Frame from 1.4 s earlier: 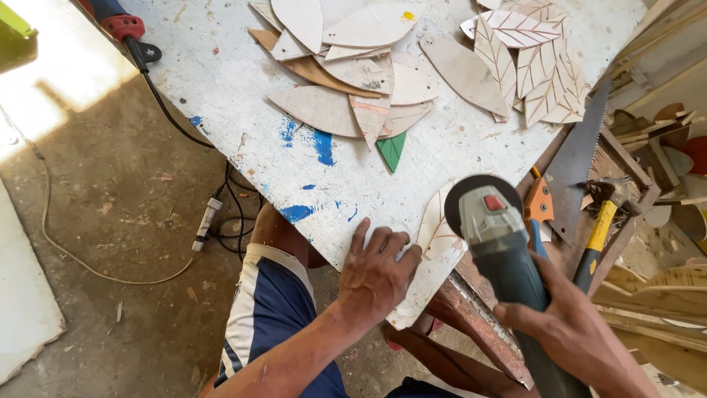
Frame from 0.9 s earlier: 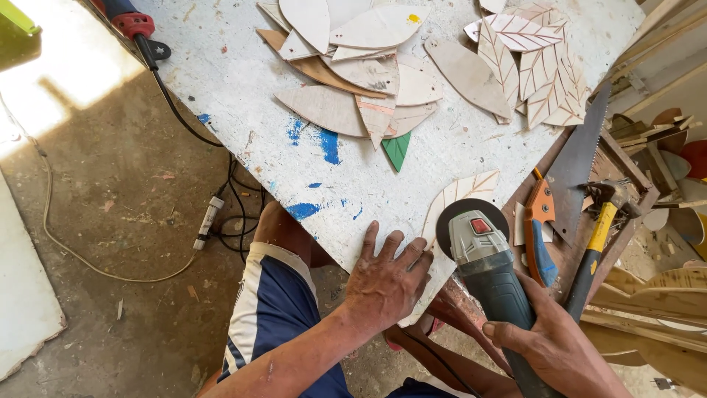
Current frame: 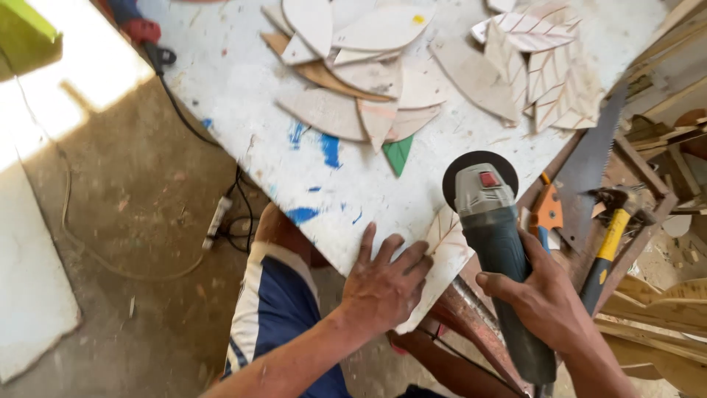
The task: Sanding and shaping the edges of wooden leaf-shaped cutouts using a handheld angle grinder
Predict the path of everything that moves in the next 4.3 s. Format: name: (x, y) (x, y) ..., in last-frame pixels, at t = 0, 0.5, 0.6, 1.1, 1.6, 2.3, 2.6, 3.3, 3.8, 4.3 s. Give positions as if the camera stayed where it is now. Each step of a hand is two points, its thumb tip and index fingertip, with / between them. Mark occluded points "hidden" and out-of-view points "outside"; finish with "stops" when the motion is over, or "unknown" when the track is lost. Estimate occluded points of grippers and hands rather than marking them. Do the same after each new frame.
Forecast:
angle grinder: (493, 232) (590, 391) outside outside (501, 378) (476, 362) (480, 361) outside (498, 390) (475, 360)
wooden leaf cutout with carved veins: (445, 229) (445, 229) (491, 217) (456, 283) (438, 306) (433, 248) (449, 234) (455, 290) (462, 244) (439, 219)
left hand: (418, 285)/(429, 261) (478, 249)/(482, 184) (474, 249)/(484, 188) (464, 300)/(462, 291) (448, 318)/(446, 303) (433, 258)/(434, 234) (448, 247)/(446, 188) (475, 254)/(444, 271) (461, 221)/(465, 252) (440, 166)/(457, 215)
right hand: (480, 273)/(498, 231) outside/(559, 381) outside/(564, 394) outside/(482, 393) outside/(461, 379) outside/(436, 376) outside/(436, 378) outside outside/(458, 395) outside/(438, 377)

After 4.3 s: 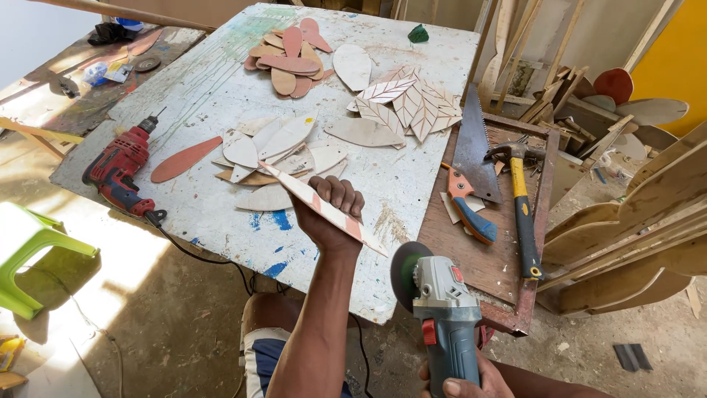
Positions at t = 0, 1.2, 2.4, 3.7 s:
angle grinder: (446, 314) (489, 309) (460, 293) (443, 312)
wooden leaf cutout with carved veins: (325, 209) (337, 237) (382, 251) (382, 229)
left hand: (301, 178)/(327, 200) (319, 216)/(335, 215) (367, 252)/(373, 239) (383, 243)/(387, 222)
right hand: (448, 373)/(432, 348) (482, 356)/(469, 332) (456, 351)/(442, 322) (429, 388)/(433, 325)

